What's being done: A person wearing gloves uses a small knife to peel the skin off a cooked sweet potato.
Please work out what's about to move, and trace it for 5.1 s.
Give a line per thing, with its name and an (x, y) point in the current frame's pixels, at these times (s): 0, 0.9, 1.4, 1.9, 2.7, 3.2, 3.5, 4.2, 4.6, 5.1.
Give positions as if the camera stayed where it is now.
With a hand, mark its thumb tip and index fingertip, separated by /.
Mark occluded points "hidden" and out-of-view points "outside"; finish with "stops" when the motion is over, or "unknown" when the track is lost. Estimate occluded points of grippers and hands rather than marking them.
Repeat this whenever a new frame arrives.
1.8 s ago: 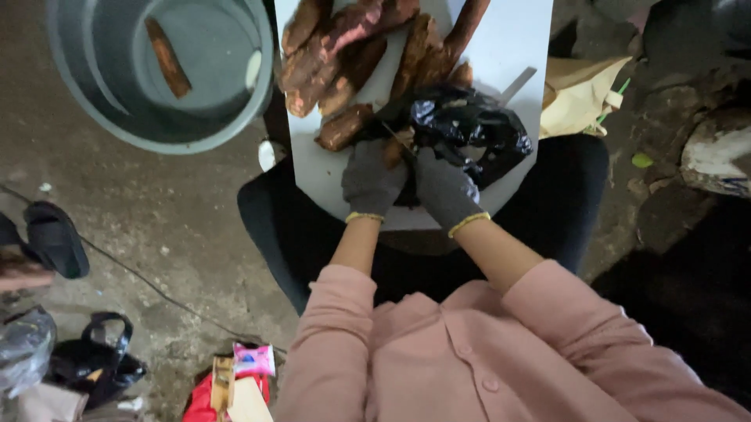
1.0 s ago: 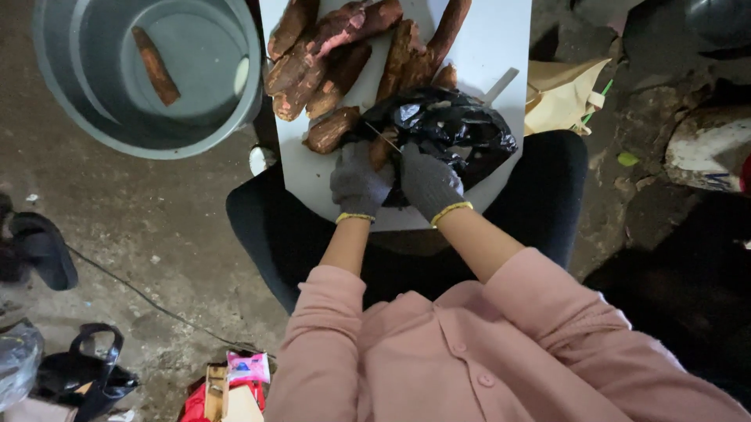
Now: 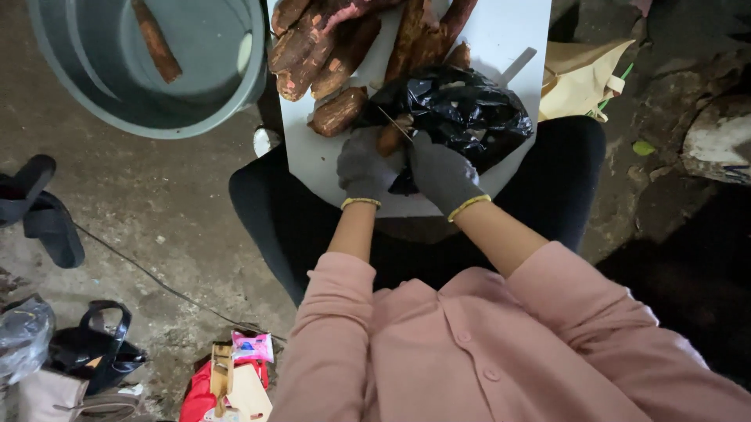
small knife with red handle: (406, 135) (402, 133) (408, 133) (402, 135) (414, 145) (414, 138) (414, 140) (424, 143) (413, 148) (408, 146)
left hand: (400, 148)/(383, 138) (396, 147)/(381, 140) (395, 132)/(389, 148) (380, 135)/(382, 149) (397, 140)/(387, 145) (386, 129)/(385, 142) (395, 150)/(381, 145) (406, 153)/(399, 150) (395, 147)/(371, 136) (402, 140)/(372, 133)
right hand: (412, 150)/(425, 152) (411, 153)/(417, 150) (414, 155)/(423, 152) (412, 169)/(411, 164) (426, 167)/(430, 160) (423, 156)/(428, 154) (421, 171)/(427, 168) (433, 170)/(435, 162) (419, 167)/(428, 160) (418, 172)/(417, 156)

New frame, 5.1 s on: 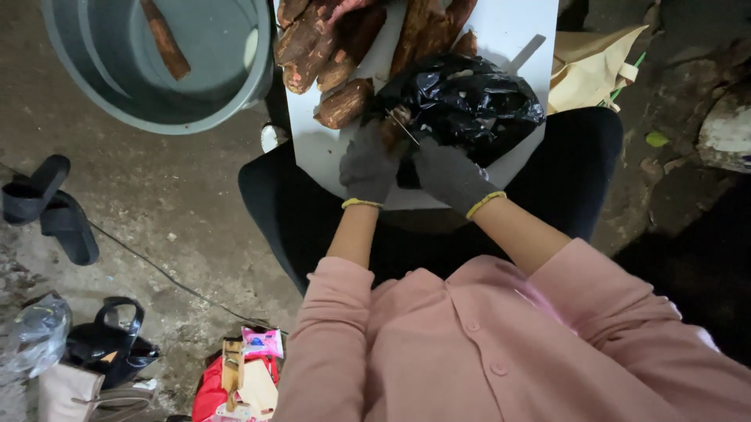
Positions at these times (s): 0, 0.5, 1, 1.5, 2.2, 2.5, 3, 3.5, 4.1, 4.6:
short brown sweet potato piece: (392, 134) (397, 130) (395, 132) (395, 130) (398, 134) (400, 131) (408, 145) (395, 143) (429, 186) (405, 175)
small knife with red handle: (413, 138) (413, 136) (409, 134) (413, 137) (412, 134) (415, 138) (429, 152) (439, 142) (468, 115) (509, 99)
left hand: (407, 133)/(376, 126) (397, 138)/(379, 139) (398, 142)/(377, 134) (402, 140)/(380, 130) (397, 139)/(385, 135) (406, 141)/(391, 135) (417, 138)/(399, 143) (419, 158)/(398, 128) (454, 211)/(435, 154) (442, 191)/(421, 152)
right hand: (423, 165)/(422, 149) (422, 152)/(430, 150) (420, 153)/(422, 152) (422, 162)/(419, 149) (426, 162)/(421, 151) (425, 151)/(423, 143) (433, 162)/(434, 160) (447, 130)/(454, 150) (439, 185)/(441, 145) (485, 136)/(462, 124)

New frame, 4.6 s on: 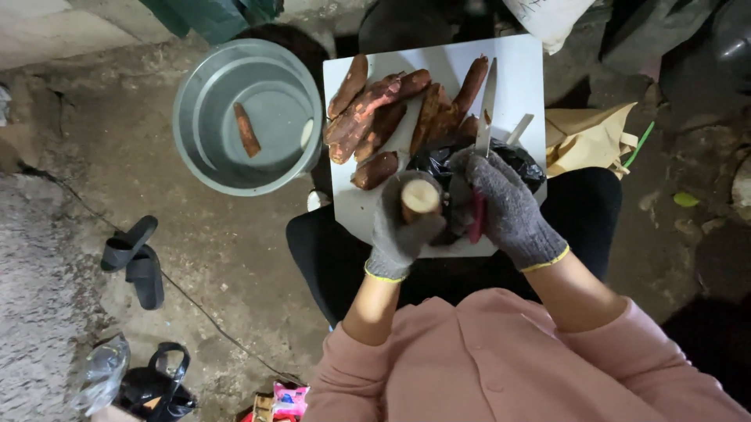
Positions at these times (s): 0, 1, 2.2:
short brown sweet potato piece: (419, 202) (432, 213) (420, 235)
small knife with red handle: (483, 143) (470, 160) (441, 180)
left hand: (448, 214)/(430, 185) (414, 204)/(416, 199) (429, 234)/(428, 213)
right hand: (470, 166)/(456, 162) (461, 216)/(464, 180) (429, 227)/(428, 197)

